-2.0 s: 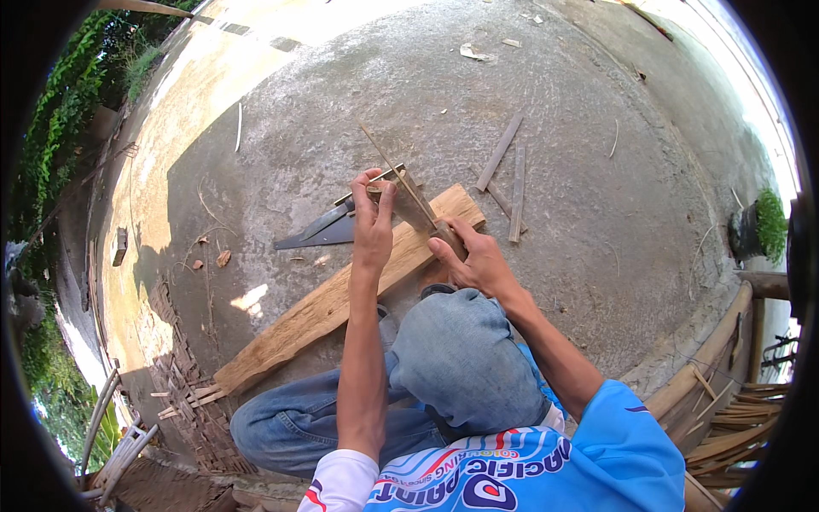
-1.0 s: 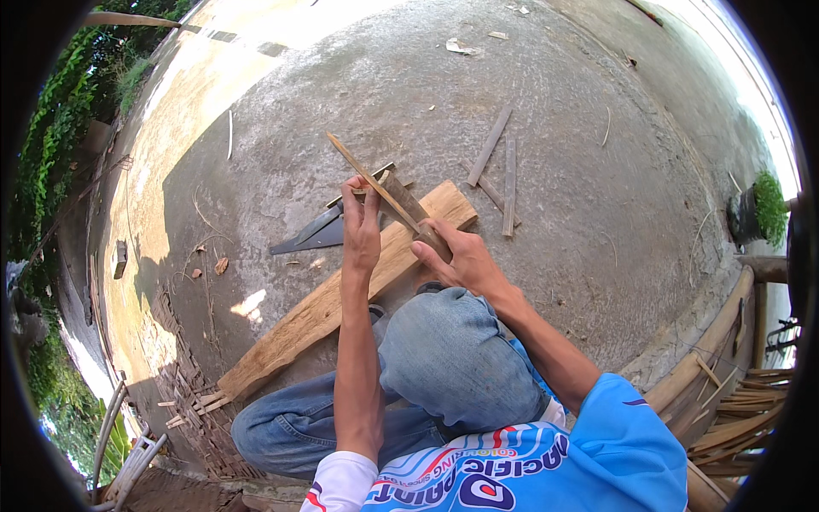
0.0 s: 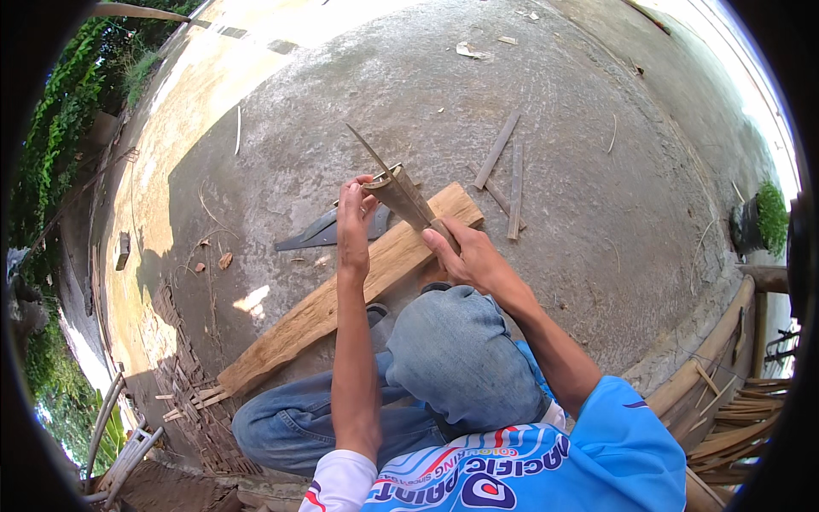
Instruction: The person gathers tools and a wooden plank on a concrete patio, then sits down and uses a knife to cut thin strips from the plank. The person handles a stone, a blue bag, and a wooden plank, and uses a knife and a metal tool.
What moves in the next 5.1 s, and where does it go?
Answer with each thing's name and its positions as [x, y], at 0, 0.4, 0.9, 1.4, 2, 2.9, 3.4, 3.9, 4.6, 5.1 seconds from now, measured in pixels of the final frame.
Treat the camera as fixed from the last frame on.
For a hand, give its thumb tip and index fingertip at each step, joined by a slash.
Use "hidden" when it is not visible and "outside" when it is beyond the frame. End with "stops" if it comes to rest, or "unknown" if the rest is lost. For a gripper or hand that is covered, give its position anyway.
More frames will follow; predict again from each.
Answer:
long knife with wooden handle: [402, 187] [402, 186] [401, 194] [403, 195] [401, 196] [409, 195] [430, 194] [454, 230] [409, 164] [387, 176]
left hand: [352, 183]/[370, 176] [379, 181]/[386, 183] [379, 181]/[382, 184] [376, 180]/[382, 182] [379, 182]/[382, 184] [363, 92]/[353, 38] [455, 121]/[438, 135] [412, 103]/[401, 131] [395, 186]/[393, 176] [394, 187]/[395, 179]
right hand: [427, 233]/[437, 240] [427, 229]/[437, 232] [424, 238]/[440, 231] [424, 239]/[441, 235] [424, 239]/[440, 234] [428, 228]/[445, 236] [470, 223]/[474, 204] [461, 271]/[465, 271] [417, 215]/[420, 178] [399, 221]/[397, 176]

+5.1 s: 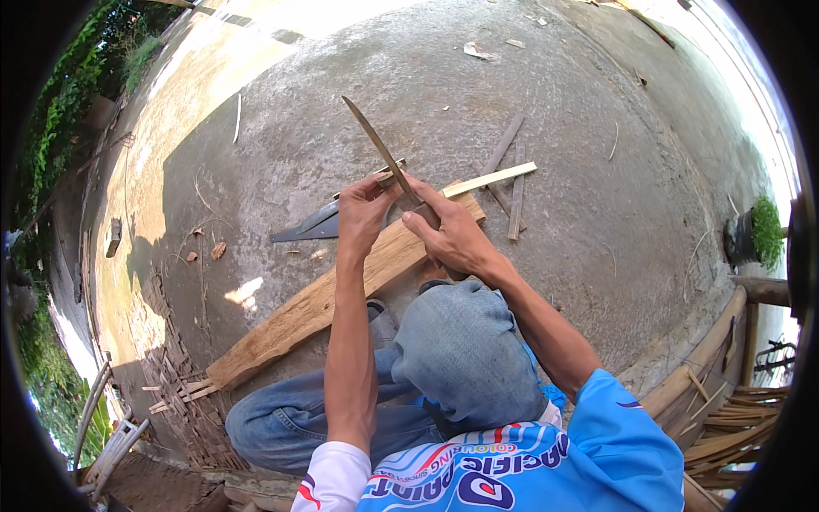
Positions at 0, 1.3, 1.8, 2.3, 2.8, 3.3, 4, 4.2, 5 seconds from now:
long knife with wooden handle: [397, 173] [414, 184] [410, 215] [414, 196] [430, 230] [457, 250] [525, 220] [540, 225] [544, 217]
brown bamboo piece: [395, 196] [415, 197] [408, 219] [403, 201] [413, 182] [369, 212] [417, 172] [425, 163] [401, 150]
narrow gray bamboo strip: hidden hidden hidden hidden [401, 221] [389, 160] stops
left hand: [401, 185]/[402, 176] [425, 79]/[414, 64] [401, 137]/[391, 125] [408, 160]/[394, 154] [407, 144]/[395, 142] [322, 151]/[331, 157] [352, 122]/[365, 130] [365, 167]/[363, 170] [372, 248]/[371, 247]
right hand: [407, 220]/[406, 173] [426, 225]/[440, 180] [426, 250]/[428, 217] [437, 227]/[449, 224] [452, 262]/[462, 256] [466, 289]/[477, 286] [510, 244]/[520, 245] [523, 249]/[537, 248] [411, 173]/[419, 165]

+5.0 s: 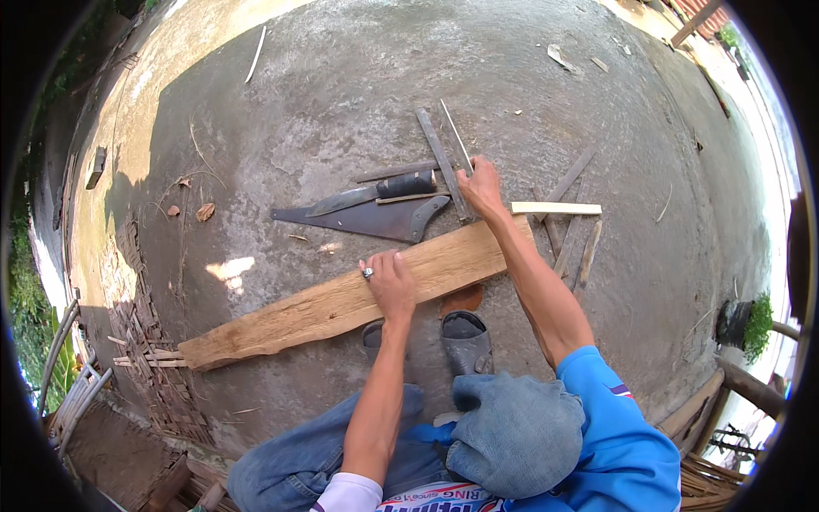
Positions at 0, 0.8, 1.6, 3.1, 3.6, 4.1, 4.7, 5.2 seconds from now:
brown bamboo piece: [461, 146] [411, 187] [380, 258] [448, 256] [452, 254] [456, 254] [467, 249] [476, 254]
left hand: [400, 256]/[397, 251] [397, 225]/[400, 230] [384, 244]/[384, 244] [445, 238]/[447, 237] [463, 247]/[452, 239] [467, 247]/[457, 241] [478, 254]/[470, 250] [489, 260]/[482, 258]
right hand: [462, 173]/[472, 167] [438, 224]/[443, 210] [454, 189]/[455, 189] [467, 282]/[460, 266] [470, 280]/[464, 265] [473, 279]/[467, 265] [472, 286]/[479, 257] [479, 286]/[486, 261]

